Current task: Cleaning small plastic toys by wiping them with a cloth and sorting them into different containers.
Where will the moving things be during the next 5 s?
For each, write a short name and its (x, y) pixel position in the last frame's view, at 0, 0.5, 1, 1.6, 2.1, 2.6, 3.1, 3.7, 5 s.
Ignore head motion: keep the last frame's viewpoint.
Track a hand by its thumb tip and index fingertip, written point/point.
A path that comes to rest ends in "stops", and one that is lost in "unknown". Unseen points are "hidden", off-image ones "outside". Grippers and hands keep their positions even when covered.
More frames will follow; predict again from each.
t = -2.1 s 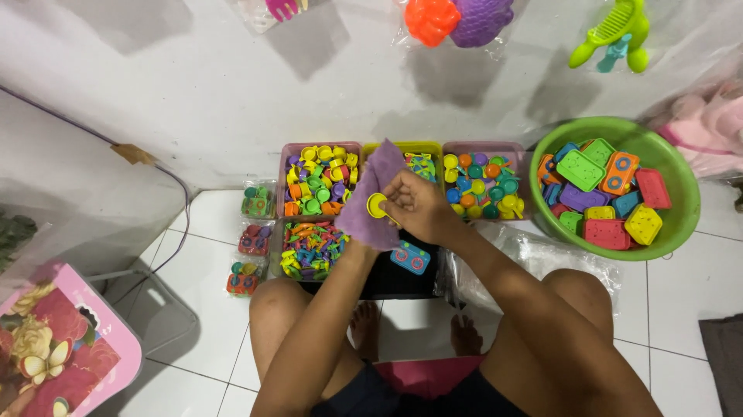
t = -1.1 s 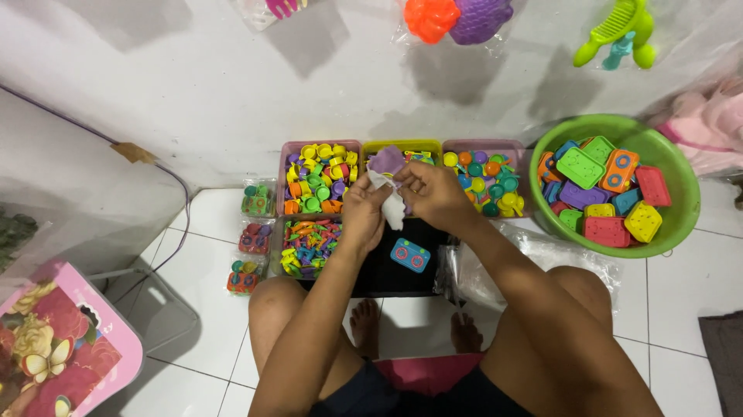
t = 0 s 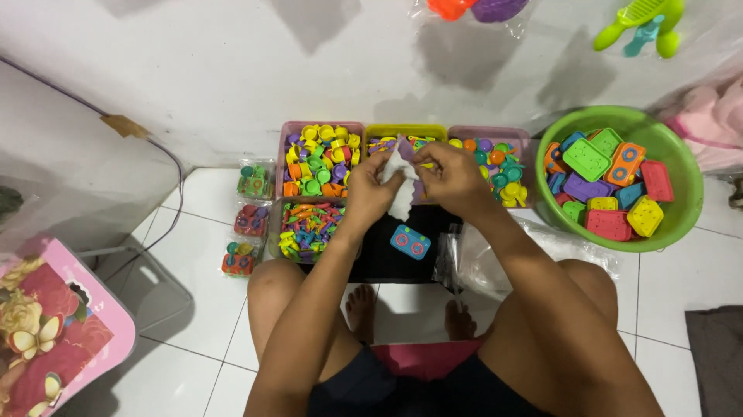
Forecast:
purple and white cloth: (401, 176) (350, 138) (343, 139) (344, 136) (332, 121) (310, 118) (300, 118) (320, 122) (416, 262)
yellow toy frying pan: (423, 167) (421, 216) (428, 224) stops
blue toy utensil set: hidden hidden hidden hidden hidden hidden hidden (421, 126) (426, 277)
left hand: (401, 174)/(404, 156) (305, 133)/(326, 135) (302, 146)/(317, 135) (306, 148)/(316, 136) (303, 134)/(310, 125) (282, 126)/(291, 119) (277, 123)/(279, 120) (292, 126)/(301, 112) (418, 255)/(414, 238)
right hand: (419, 172)/(416, 163) (430, 205)/(424, 208) (425, 187)/(419, 187) (398, 187)/(399, 169) (406, 176)/(406, 165) (383, 179)/(383, 173) (407, 157)/(404, 153) (424, 113)/(426, 112) (425, 248)/(429, 241)

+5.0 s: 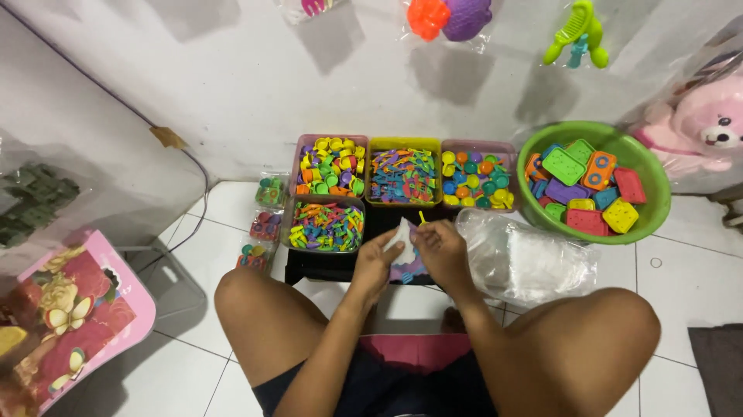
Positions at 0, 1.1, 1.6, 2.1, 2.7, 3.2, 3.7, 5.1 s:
purple and white cloth: (404, 250) (396, 259) (389, 259) (394, 263) (394, 259) (394, 265) (394, 262) (398, 258)
blue toy utensil set: (412, 264) (403, 270) (399, 269) (401, 276) (406, 269) (406, 274) (408, 272) (410, 259)
left hand: (404, 242)/(403, 230) (394, 255)/(393, 245) (401, 254)/(392, 249) (397, 265)/(396, 258) (395, 261)/(394, 254) (401, 265)/(394, 259) (395, 263)/(392, 257) (396, 264)/(398, 254)
right hand: (412, 239)/(416, 233) (410, 247)/(413, 243) (401, 257)/(405, 244) (406, 259)/(409, 247) (411, 259)/(417, 255) (409, 264)/(413, 258) (414, 261)/(419, 257) (409, 266)/(412, 256)

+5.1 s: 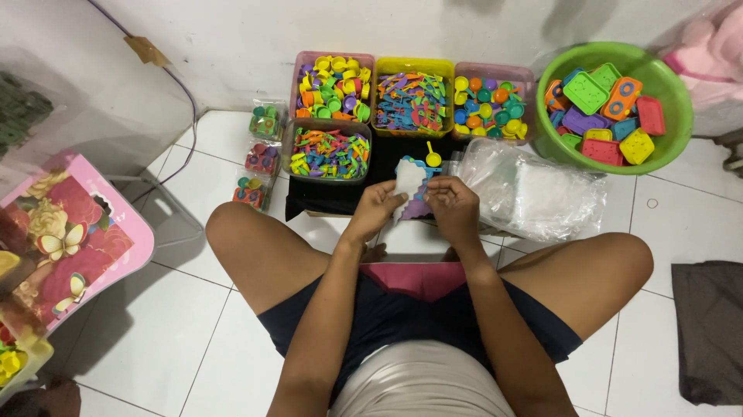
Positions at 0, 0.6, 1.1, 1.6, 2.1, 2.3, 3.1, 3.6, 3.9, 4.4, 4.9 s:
purple and white cloth: (411, 189) (408, 189) (402, 186) (405, 190) (404, 176) (402, 178) (416, 191) (415, 177) (417, 172) (427, 175) (428, 197)
blue toy utensil set: (424, 190) (421, 192) (412, 199) (423, 198) (462, 162) (420, 170) (428, 206) (424, 198) (435, 187) (439, 192) (462, 192)
left hand: (409, 195)/(410, 186) (406, 197)/(408, 189) (403, 186)/(402, 185) (409, 193)/(404, 188) (379, 176)/(378, 193) (386, 179)/(401, 184) (420, 192)/(415, 189) (420, 179)/(414, 175) (423, 174)/(415, 172) (429, 172)/(421, 177) (422, 193)/(423, 179)
right hand: (423, 197)/(426, 187) (421, 200)/(425, 190) (415, 205)/(417, 194) (422, 195)/(431, 183) (464, 173)/(471, 168) (425, 181)/(422, 180) (434, 190)/(434, 185) (436, 177)/(437, 175) (437, 172)/(439, 162) (443, 177)/(445, 170) (449, 172)/(451, 166)

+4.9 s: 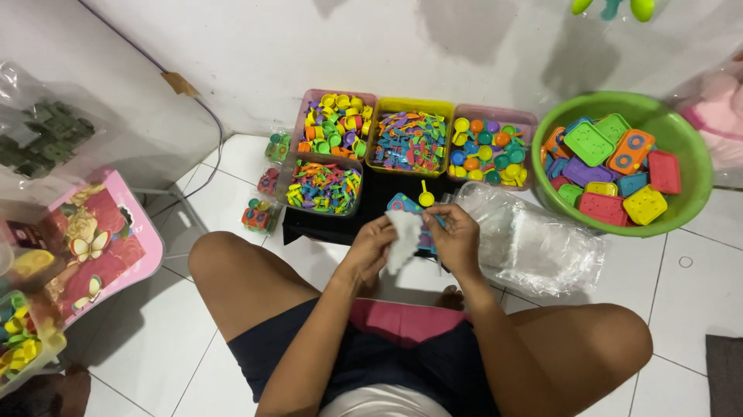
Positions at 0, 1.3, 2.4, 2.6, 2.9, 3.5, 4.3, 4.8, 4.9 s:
purple and white cloth: (405, 237) (401, 222) (368, 237) (363, 229) (365, 208) (382, 178) (397, 156) stops
blue toy utensil set: (435, 236) (417, 201) (372, 213) (373, 203) (372, 181) (405, 158) (416, 139) (426, 140) (426, 138)
left hand: (398, 233)/(403, 218) (399, 219)/(397, 204) (367, 233)/(363, 219) (364, 224)/(359, 210) (365, 200)/(361, 188) (385, 174)/(381, 159) (398, 154)/(395, 141) (405, 153)/(405, 141) (404, 150)/(407, 139)
right hand: (424, 215)/(426, 209) (419, 206)/(430, 189) (381, 223)/(382, 214) (381, 215)/(380, 206) (380, 193)/(380, 182) (409, 172)/(413, 160) (415, 155)/(417, 146) (423, 156)/(426, 147) (426, 159)/(428, 145)

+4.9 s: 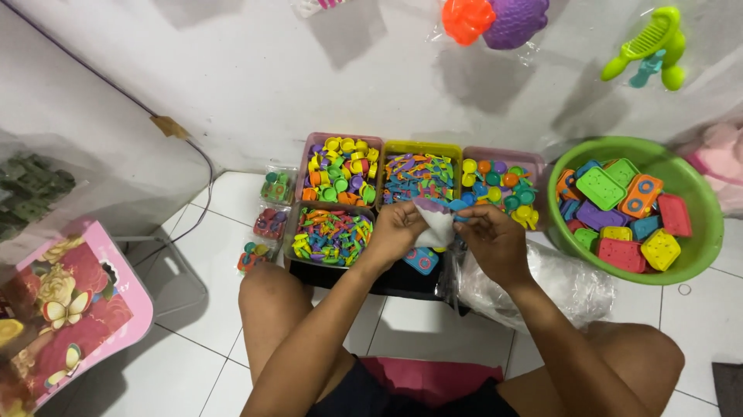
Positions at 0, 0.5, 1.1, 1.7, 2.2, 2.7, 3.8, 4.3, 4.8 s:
purple and white cloth: (434, 224) (453, 219) (447, 217) (442, 224) (455, 227) (454, 228) (442, 224) (430, 201) (330, 143)
blue toy utensil set: (457, 206) (472, 197) (468, 196) (468, 202) (468, 210) (464, 208) (466, 222) (462, 214) (430, 233)
left hand: (436, 219)/(438, 208) (456, 214)/(459, 199) (454, 222)/(456, 205) (444, 225)/(446, 217) (454, 224)/(457, 209) (452, 230)/(454, 212) (443, 221)/(448, 215) (428, 201)/(425, 211) (352, 170)/(330, 153)
right hand: (457, 227)/(460, 214) (476, 212)/(477, 199) (474, 220)/(475, 200) (471, 227)/(476, 205) (481, 227)/(479, 213) (480, 224)/(476, 212) (468, 222)/(470, 213) (461, 226)/(475, 204) (433, 241)/(433, 237)

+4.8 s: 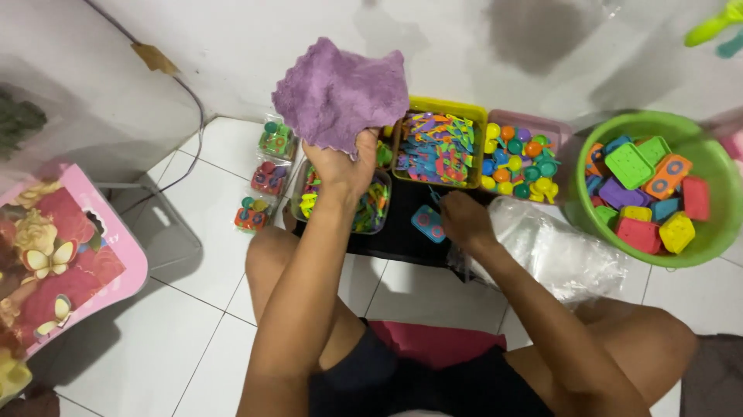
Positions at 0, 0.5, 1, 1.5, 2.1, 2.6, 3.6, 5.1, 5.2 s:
purple and white cloth: (341, 96) (311, 100) (286, 86) (335, 103) (465, 195) (466, 204) (480, 177) (495, 163) (493, 161)
blue toy utensil set: (438, 202) (405, 223) stops
yellow toy pot: hidden hidden hidden (446, 131) hidden hidden (471, 187) (485, 172) (484, 171)
left hand: (365, 130)/(341, 108) (281, 107)/(302, 91) (296, 108)/(313, 98) (365, 120)/(377, 113) (472, 195)/(473, 186) (468, 199)/(472, 190) (455, 182)/(467, 168) (465, 189)/(473, 171) (463, 186)/(470, 168)
right hand: (441, 210)/(442, 206) (377, 166)/(383, 164) (360, 130)/(364, 128) (444, 142)/(462, 115) (476, 228)/(473, 183) (486, 213)/(481, 179) (490, 186)/(495, 177) (499, 183)/(499, 181) (500, 184)/(499, 181)

